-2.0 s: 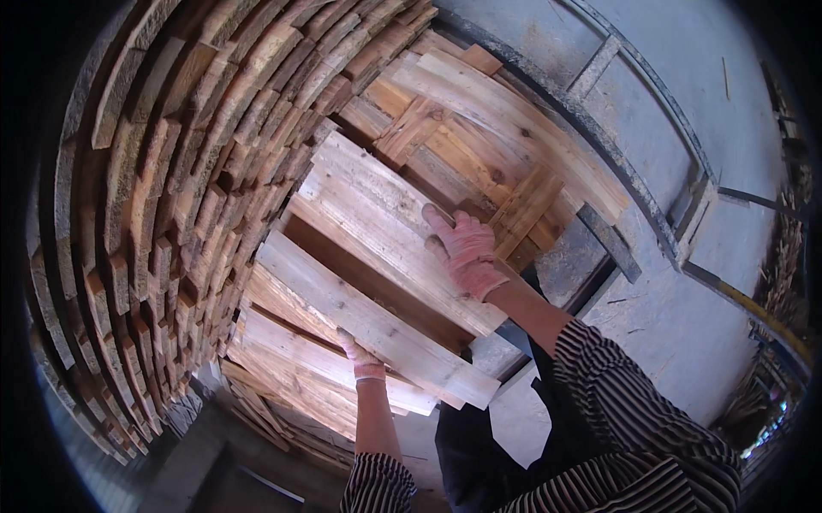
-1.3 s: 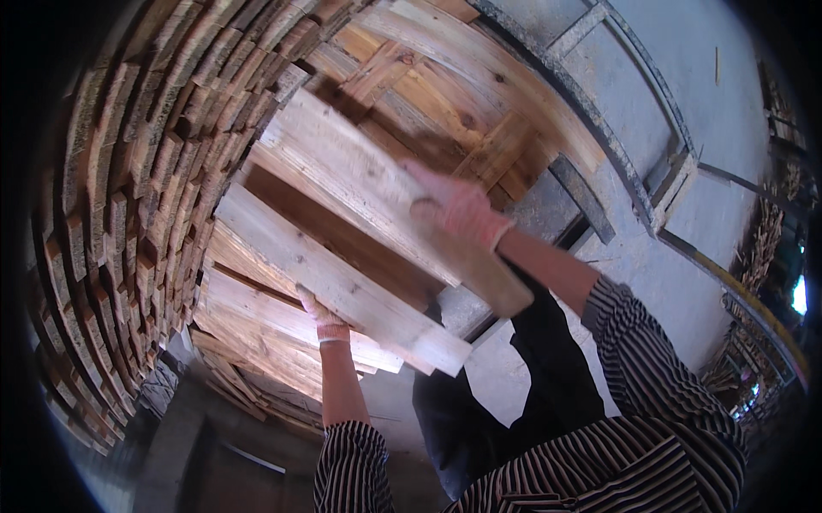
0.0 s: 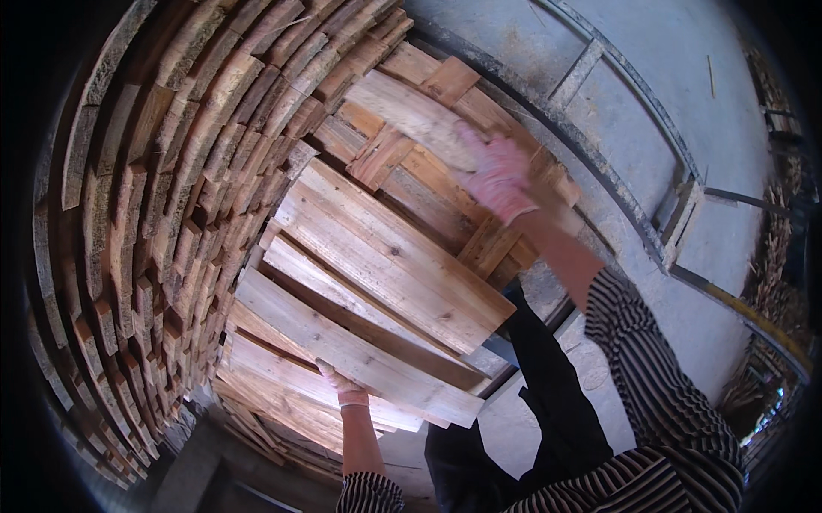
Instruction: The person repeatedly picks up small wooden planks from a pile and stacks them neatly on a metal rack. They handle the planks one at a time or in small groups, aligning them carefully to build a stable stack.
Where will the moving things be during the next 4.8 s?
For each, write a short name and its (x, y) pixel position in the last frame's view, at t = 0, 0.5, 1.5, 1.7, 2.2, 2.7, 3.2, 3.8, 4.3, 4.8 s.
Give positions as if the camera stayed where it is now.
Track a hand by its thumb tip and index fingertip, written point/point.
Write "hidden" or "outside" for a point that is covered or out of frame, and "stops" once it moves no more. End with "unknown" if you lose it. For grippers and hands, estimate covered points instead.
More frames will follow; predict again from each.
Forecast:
small bunch of pale planks: (356, 353) (371, 321) (438, 264) (446, 258) (401, 289) (456, 225) (427, 227) (369, 321) (333, 434) (387, 364)
pale pinkish plank: (462, 144) (450, 176) (450, 176) (450, 176) (450, 176) (450, 176) (450, 176) (450, 176) (450, 176) hidden
light beige plank: hidden hidden (414, 229) (432, 209) (397, 240) (397, 240) (397, 240) (397, 240) (397, 240) hidden
smooth pale plank: hidden hidden hidden hidden hidden (481, 118) (477, 140) (474, 150) stops
pinkish plank with dark knots: (308, 381) (308, 381) (308, 381) (308, 381) (308, 381) (308, 381) (308, 381) (308, 381) (307, 366) (438, 247)
left hand: (311, 362)/(329, 336) (352, 333)/(367, 304) (418, 233)/(432, 217) (425, 231)/(438, 219) (357, 273)/(395, 258) (476, 202)/(395, 220) (458, 247)/(398, 243) (383, 310)/(337, 329) (326, 455)/(329, 439) (367, 365)/(379, 345)
right hand: (451, 172)/(460, 128) (396, 330)/(386, 271) (461, 250)/(453, 201) (473, 250)/(472, 198) (440, 294)/(436, 228) (491, 171)/(492, 133) (473, 162)/(471, 126) (420, 262)/(414, 220) (337, 405)/(312, 371) (458, 303)/(453, 247)

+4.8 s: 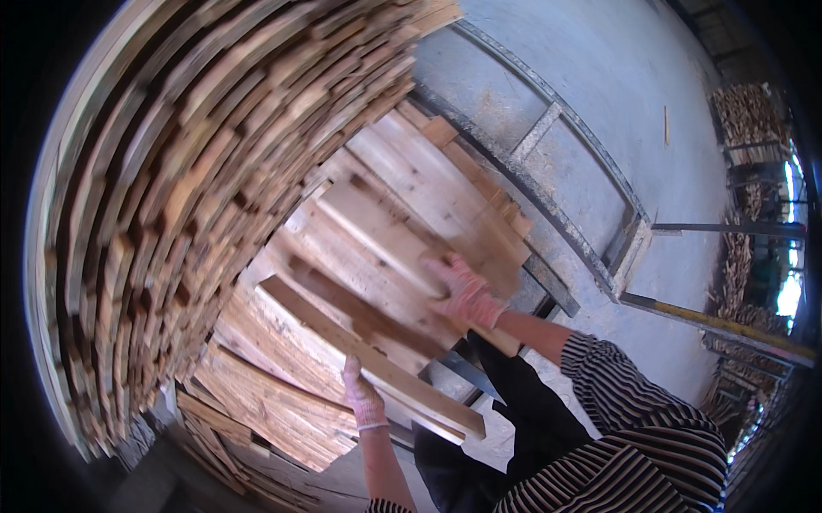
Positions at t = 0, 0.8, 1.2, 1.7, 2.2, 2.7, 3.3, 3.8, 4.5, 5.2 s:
small bunch of pale planks: (366, 362) (384, 303) (381, 307) (312, 428) (332, 476) (292, 421) (222, 477) hidden hidden hidden
pinkish plank with dark knots: (414, 260) (456, 176) stops
narrow brown plank: (289, 374) (289, 374) (289, 374) (289, 374) (282, 386) (293, 303) (370, 299) (418, 266) (374, 203) (381, 187)
whitish plank: hidden hidden hidden hidden hidden (283, 354) (272, 352) (273, 351) (252, 311) (245, 316)
left hand: (350, 359)/(359, 346) (375, 300)/(377, 291) (371, 307)/(378, 296) (310, 444)/(315, 414) (310, 492)/(317, 458) (264, 438)/(274, 409) (225, 462)/(217, 474) (277, 368)/(251, 342) (254, 342)/(226, 315) (368, 407)/(325, 389)
right hand: (428, 306)/(424, 262) (468, 187)/(459, 163) (418, 233)/(410, 202) (349, 451)/(320, 406) (299, 409)/(279, 370) (328, 325)/(287, 296) (410, 328)/(381, 284) (443, 263)/(407, 243) (375, 203)/(356, 196) (585, 320)/(594, 287)

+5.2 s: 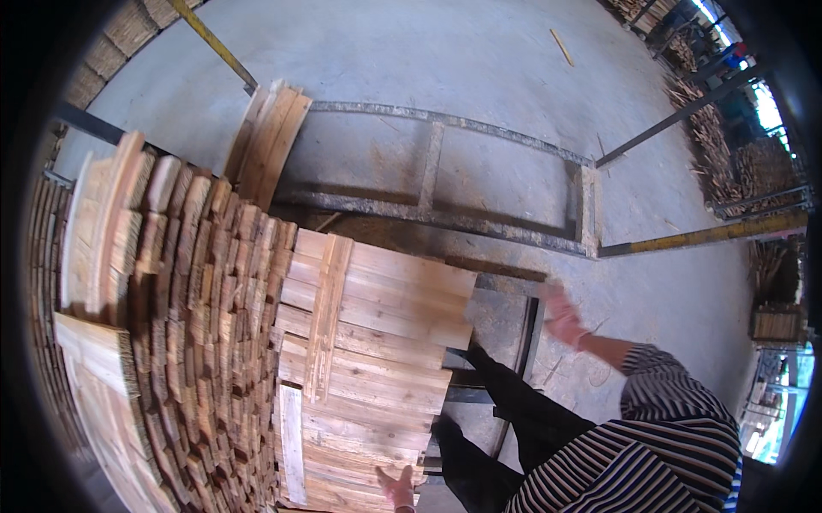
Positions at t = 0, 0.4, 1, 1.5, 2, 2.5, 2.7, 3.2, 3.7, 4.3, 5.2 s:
bundle of reddish-tan planks: (267, 144) (267, 144) (267, 144) (267, 144) (267, 144) (267, 144) (267, 144) (267, 144) (267, 144) (291, 141) (279, 113)
left hand: (408, 469)/(373, 469) (407, 454)/(387, 447) (428, 448)/(410, 451) (443, 350)/(414, 360) (446, 272)/(428, 293) (364, 249)/(357, 281) (343, 254)/(334, 283) (227, 150)/(225, 170) (227, 161)/(228, 169) (272, 142)/(267, 169) (266, 118)/(275, 140)
right hand: (547, 321)/(539, 290) (700, 244)/(695, 223) (704, 229)/(705, 222) (703, 233)/(701, 231) (647, 198)/(647, 191) (554, 103)/(547, 95) (500, 64)/(499, 63) (370, 69)/(373, 73) (295, 142)/(304, 150) (304, 145)/(305, 159) (292, 93)/(301, 110)

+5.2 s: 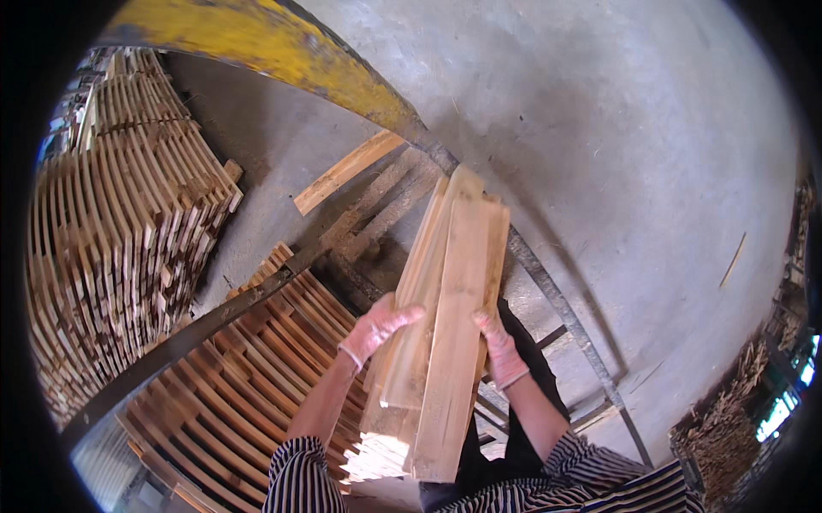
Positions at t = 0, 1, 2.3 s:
bundle of reddish-tan planks: (439, 321) (476, 350) outside
left hand: (418, 308)/(415, 296) (459, 348)/(456, 337) outside
right hand: (477, 313)/(474, 293) (484, 323)/(478, 316) outside

